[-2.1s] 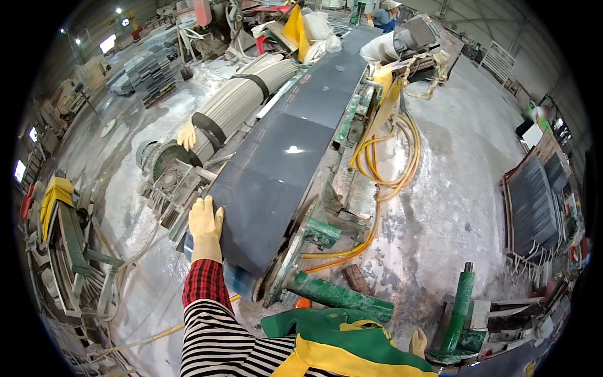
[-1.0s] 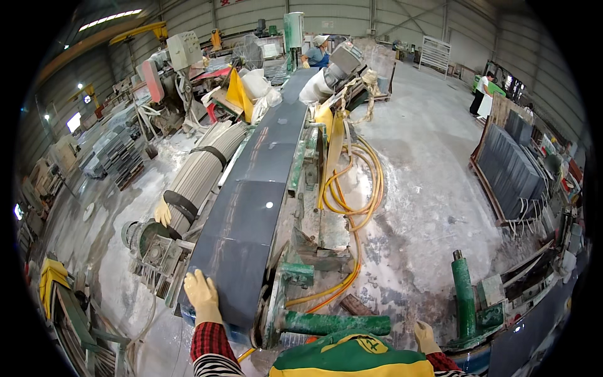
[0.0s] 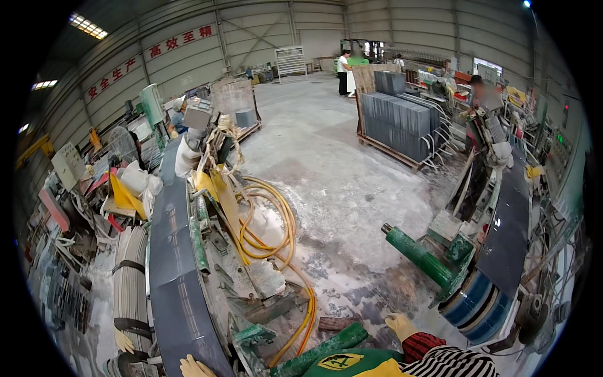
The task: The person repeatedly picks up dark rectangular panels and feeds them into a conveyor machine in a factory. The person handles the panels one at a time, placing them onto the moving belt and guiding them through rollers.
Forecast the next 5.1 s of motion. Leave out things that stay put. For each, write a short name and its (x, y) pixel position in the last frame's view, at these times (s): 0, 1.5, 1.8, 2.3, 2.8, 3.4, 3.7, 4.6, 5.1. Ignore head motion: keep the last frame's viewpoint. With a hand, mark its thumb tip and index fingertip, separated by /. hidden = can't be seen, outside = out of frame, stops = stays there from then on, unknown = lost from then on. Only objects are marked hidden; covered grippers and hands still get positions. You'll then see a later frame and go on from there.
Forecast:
dark gray stone panel: (196, 358) (196, 358) outside outside outside (397, 299) (480, 290) (503, 285) (503, 283)
left hand: (198, 361)/(190, 355) outside outside outside outside (315, 308)/(317, 310) (421, 281)/(417, 288) (461, 279)/(455, 283) (462, 280)/(457, 280)
right hand: (387, 320)/(389, 315) (316, 303)/(312, 299) (245, 336)/(240, 327) (216, 357)/(210, 349) outside (407, 337)/(405, 332) (473, 339)/(471, 337) (485, 342)/(483, 342) (487, 339)/(485, 337)

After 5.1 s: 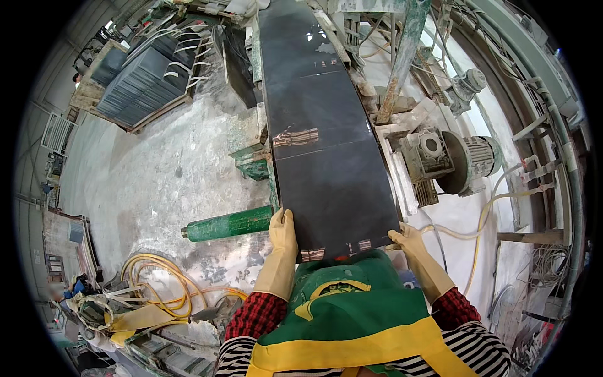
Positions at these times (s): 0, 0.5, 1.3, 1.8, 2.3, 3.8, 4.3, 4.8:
dark gray stone panel: (336, 200) (340, 196) (316, 207) stops
left hand: (289, 210)/(288, 207) (285, 212)/(282, 207) (214, 330)/(210, 327) outside outside outside outside outside
right hand: (390, 231)/(386, 226) (390, 221)/(386, 221) (375, 237)/(370, 238) (347, 242)/(349, 242) (270, 286)/(275, 281) (259, 294)/(262, 289) (276, 280)/(279, 276) (269, 289)/(271, 283)

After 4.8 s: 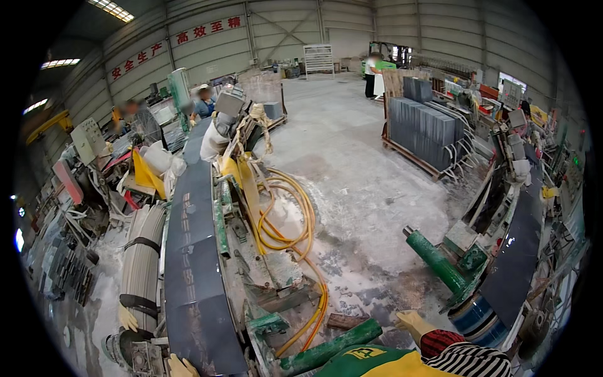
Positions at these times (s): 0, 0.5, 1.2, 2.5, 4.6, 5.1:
left hand: (183, 358)/(174, 355) (199, 355)/(187, 349) (205, 351)/(192, 347) (207, 357)/(193, 353) (210, 370)/(196, 364) (219, 375)/(203, 368)
right hand: (398, 314)/(396, 314) (396, 300)/(392, 303) (372, 301)/(364, 302) (366, 303)/(362, 304) (365, 306)/(360, 306) (364, 307)/(362, 306)

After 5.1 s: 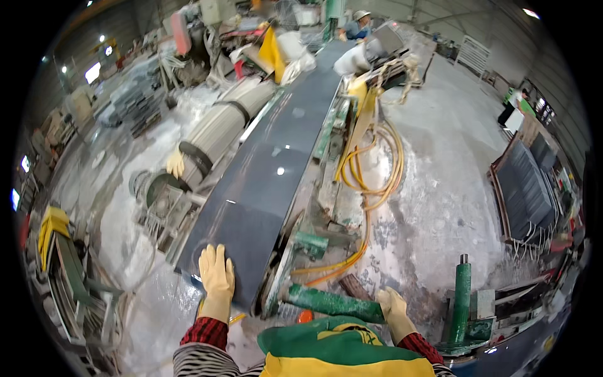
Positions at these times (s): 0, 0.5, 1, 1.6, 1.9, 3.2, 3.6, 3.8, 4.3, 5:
dark gray stone panel: (233, 252) (208, 241) (203, 245) (232, 281) (336, 280) outside outside outside outside outside
left hand: (228, 261)/(219, 247) (229, 268)/(220, 254) (219, 274)/(204, 266) (194, 293)/(202, 291) (226, 251)/(227, 249) (455, 352)/(453, 349) (456, 356)/(458, 348) (456, 357)/(459, 348) (458, 359)/(461, 351) (403, 284)/(397, 277)
right hand: (388, 291)/(387, 288) (354, 257)/(347, 255) (275, 226)/(279, 216) (248, 272)/(244, 257) (322, 292)/(318, 282) outside stops

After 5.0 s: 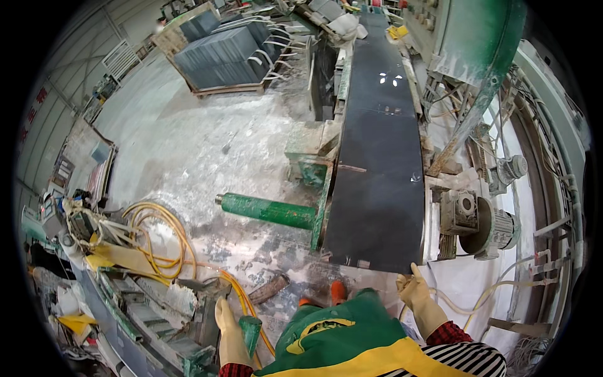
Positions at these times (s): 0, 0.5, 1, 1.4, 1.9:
left hand: (224, 299)/(224, 295) outside outside outside outside
right hand: (415, 264)/(408, 269) (383, 248)/(373, 252) (387, 238)/(379, 236) (350, 263)/(348, 267) (351, 281)/(352, 282)

